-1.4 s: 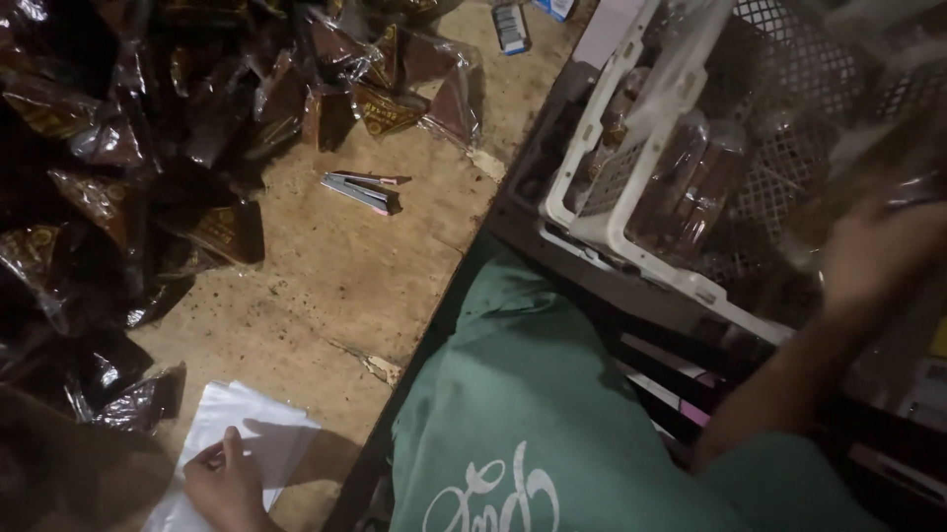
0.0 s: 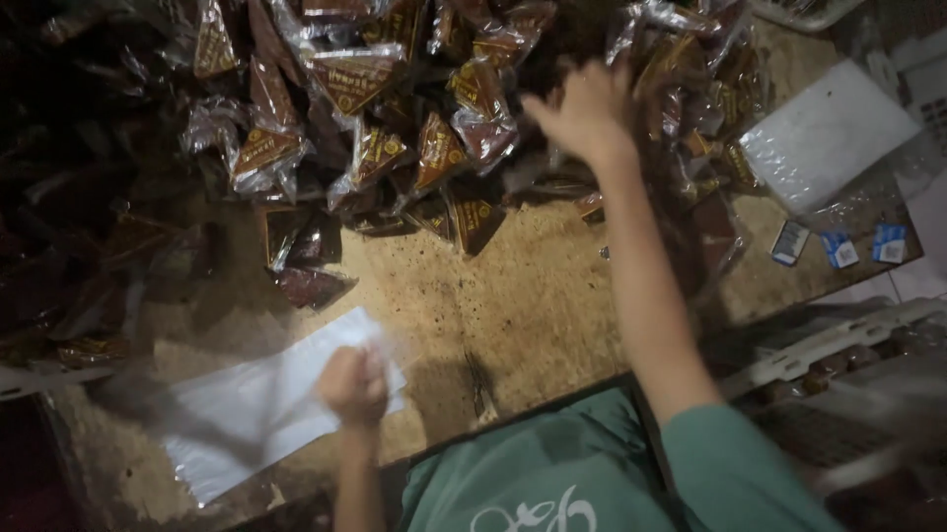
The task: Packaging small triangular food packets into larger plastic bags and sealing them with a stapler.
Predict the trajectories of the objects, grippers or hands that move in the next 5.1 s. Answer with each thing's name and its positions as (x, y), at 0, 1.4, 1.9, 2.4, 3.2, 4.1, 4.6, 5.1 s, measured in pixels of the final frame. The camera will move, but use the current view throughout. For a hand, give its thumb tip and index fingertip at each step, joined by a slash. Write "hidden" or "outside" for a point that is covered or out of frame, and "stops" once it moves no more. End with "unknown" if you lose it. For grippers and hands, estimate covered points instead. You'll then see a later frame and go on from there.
long clear plastic bag: (318, 377) (449, 339) (460, 362) (438, 341) (470, 356) (436, 337) (421, 301) (425, 309)
brown triangular food packet: hidden (529, 296) (534, 332) (469, 357) (474, 359) hidden hidden hidden
gold-printed triangular food packet: hidden (462, 283) (462, 283) (462, 283) (468, 280) (466, 350) hidden hidden
gold-printed triangular food packet: hidden hidden (528, 278) (528, 278) (546, 294) (495, 371) hidden hidden
brown triangular food packet: hidden hidden hidden (539, 224) (539, 224) (539, 224) (539, 224) (514, 234)
left hand: (358, 353)/(360, 371) (503, 358)/(477, 328) (464, 376)/(441, 364) (466, 396)/(463, 392) (477, 305)/(478, 267) (511, 400)/(483, 330) (451, 340)/(434, 311) (446, 369)/(457, 334)
right hand: (526, 91)/(563, 55) (499, 325)/(539, 275) (515, 357)/(531, 310) (472, 371)/(469, 341) (532, 304)/(551, 271) (501, 387)/(494, 321) (537, 339)/(540, 313) (504, 276)/(507, 245)

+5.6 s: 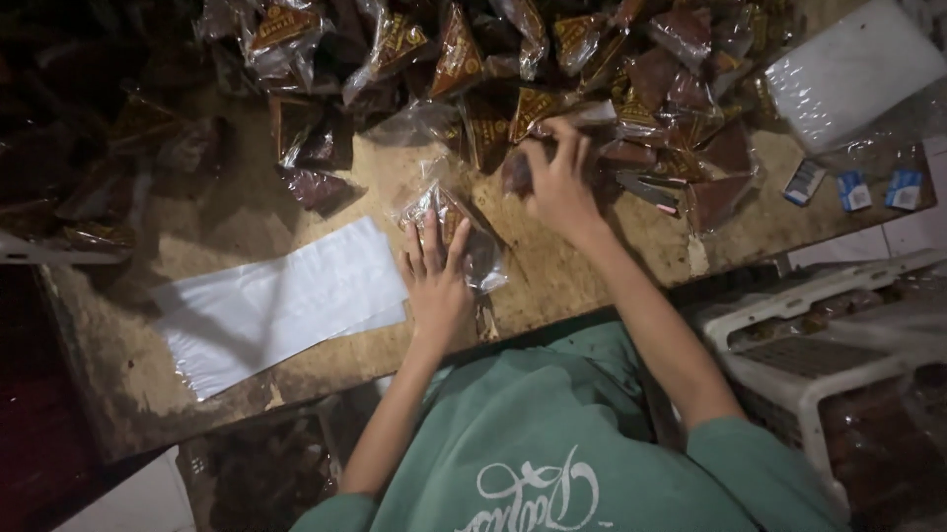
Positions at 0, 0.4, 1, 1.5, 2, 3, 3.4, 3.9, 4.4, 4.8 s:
long clear plastic bag: (444, 222) (444, 221) (447, 220) (428, 231) (428, 235) (450, 242) (438, 241) (396, 201) (396, 202) (386, 193)
brown triangular food packet: (524, 167) (531, 261) (498, 256) hidden hidden hidden hidden hidden hidden hidden
brown triangular food packet: (590, 191) (590, 191) (590, 191) (601, 180) (561, 213) (558, 295) (491, 272) hidden hidden hidden
gold-printed triangular food packet: hidden (531, 125) (531, 125) (531, 125) (531, 125) (531, 125) (531, 125) (531, 125) (536, 115) (514, 109)
left hand: (462, 258)/(470, 221) (463, 284)/(461, 262) (496, 281)/(493, 276) (548, 222)/(532, 198) (552, 278)/(517, 225) (505, 286)/(493, 248) (509, 309)/(495, 268) (430, 257)/(425, 255) (446, 266)/(453, 248) (481, 260)/(452, 216)
right hand: (528, 201)/(527, 148) (529, 288)/(526, 238) (509, 277)/(499, 251) (576, 216)/(594, 192) (546, 221)/(569, 187) (562, 303)/(558, 273) (512, 287)/(511, 236) (477, 265)/(467, 250) (510, 117)/(555, 103) (481, 126)/(534, 107)

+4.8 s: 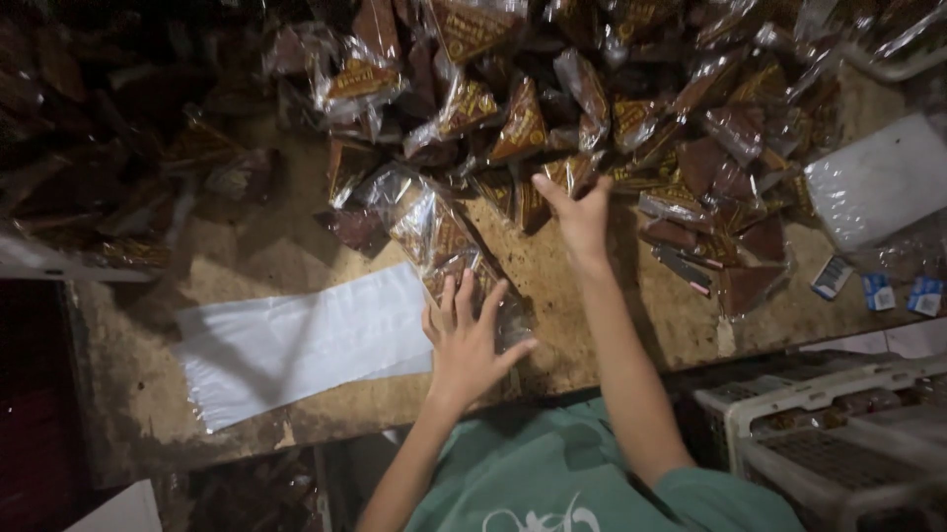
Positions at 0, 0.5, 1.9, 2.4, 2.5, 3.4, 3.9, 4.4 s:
long clear plastic bag: (444, 248) (439, 243) (475, 274) (477, 273) (480, 277) (503, 313) (612, 366) (591, 381)
gold-printed triangular food packet: (571, 176) (589, 242) (627, 322) (557, 334) (556, 344) hidden hidden hidden
gold-printed triangular food packet: (530, 204) (548, 188) (505, 314) hidden hidden hidden hidden hidden
left hand: (527, 322)/(503, 275) (544, 208)/(532, 170) (537, 370)/(528, 363) (538, 367)/(535, 364) (549, 366)/(545, 363) (582, 388)/(573, 352) (584, 407)/(587, 344) (579, 400)/(573, 379)
right hand: (538, 188)/(588, 174) (568, 235)/(574, 213) (599, 352)/(642, 296) (556, 350)/(547, 330) (552, 348)/(552, 323) (580, 350)/(562, 345) (707, 347)/(657, 321) (636, 377)/(643, 367)

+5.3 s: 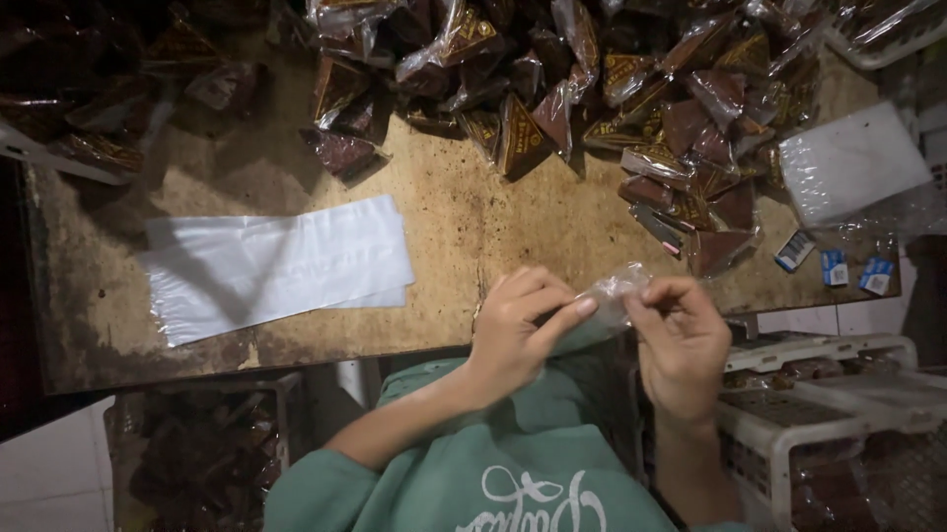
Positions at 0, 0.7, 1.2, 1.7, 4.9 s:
small metal stapler with pink tips: (657, 231) (657, 231) (620, 233) (640, 295) (585, 243)
long clear plastic bag: (595, 306) (597, 301) (554, 291) (572, 281) hidden
left hand: (592, 308)/(580, 318) (603, 305)/(601, 292) (571, 296)/(557, 292) (598, 304)/(594, 291) (411, 281)/(397, 283)
right hand: (626, 307)/(646, 282) (603, 274)/(586, 298) (623, 239)/(633, 235) (687, 307)/(631, 283) unknown

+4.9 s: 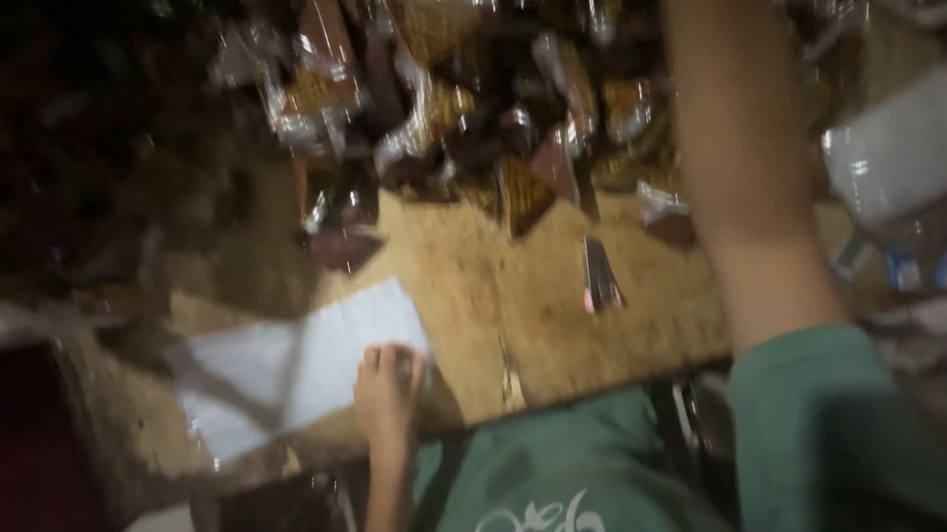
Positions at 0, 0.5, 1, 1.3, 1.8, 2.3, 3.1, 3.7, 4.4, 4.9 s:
long clear plastic bag: (303, 366) (303, 366) (375, 387) (400, 375) (491, 373) (431, 340) (324, 374) (433, 312) (451, 343) (462, 359)
brown triangular food packet: hidden hidden (484, 245) (461, 323) (516, 401) hidden hidden hidden hidden hidden
brown triangular food packet: hidden hidden hidden (557, 297) (533, 348) (538, 330) (546, 338) (551, 341) (513, 359) (482, 375)
gold-printed triangular food packet: hidden hidden (641, 349) (641, 349) (641, 349) (641, 349) (641, 349) (641, 349) (632, 333) (559, 334)
gold-printed triangular food packet: hidden hidden hidden (517, 268) (517, 268) (517, 268) (517, 268) (517, 268) (517, 268) (548, 300)
left hand: (420, 357)/(406, 360) (376, 342)/(375, 348) (487, 371)/(458, 380) (501, 334)/(472, 314) (526, 373)/(488, 374) (484, 370)/(460, 367) (352, 401)/(357, 421) (469, 374)/(463, 369) (525, 363)/(510, 350) (561, 382)/(540, 361)

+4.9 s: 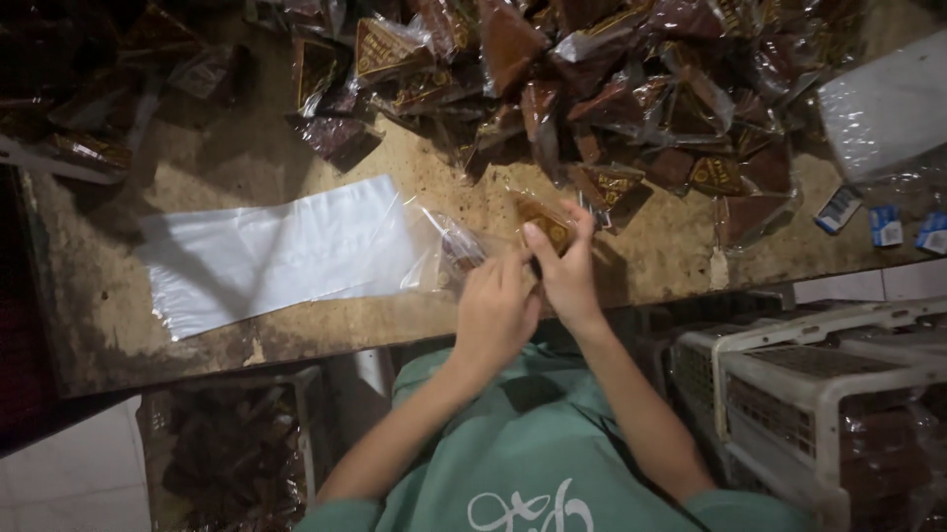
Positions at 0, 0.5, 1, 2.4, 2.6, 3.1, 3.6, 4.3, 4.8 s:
long clear plastic bag: (444, 248) (439, 243) (448, 247) (449, 247) (449, 252) (451, 237) (457, 231) (433, 220) (430, 206)
gold-printed triangular food packet: (543, 226) (509, 267) (474, 271) (460, 257) (456, 259) hidden hidden hidden hidden
gold-printed triangular food packet: (535, 208) (561, 243) (587, 278) (562, 244) (558, 241) (522, 272) (516, 271) hidden hidden
brown triangular food packet: hidden hidden (610, 105) (610, 105) (610, 105) (610, 105) (610, 105) (610, 105) (614, 36)
left hand: (539, 275)/(521, 249) (509, 298)/(479, 239) (515, 302)/(463, 235) (333, 274)/(295, 267) (477, 274)/(414, 240) (497, 254)/(455, 204) (516, 305)/(509, 228) (444, 273)/(444, 257) (459, 263)/(467, 210)
right hand: (540, 226)/(561, 203) (496, 289)/(513, 248) (579, 293)/(598, 258) (543, 261)/(569, 222) (537, 266)/(543, 217) (523, 291)/(519, 243) (514, 297)/(509, 240) (603, 213)/(619, 167) (577, 52)/(641, 16)

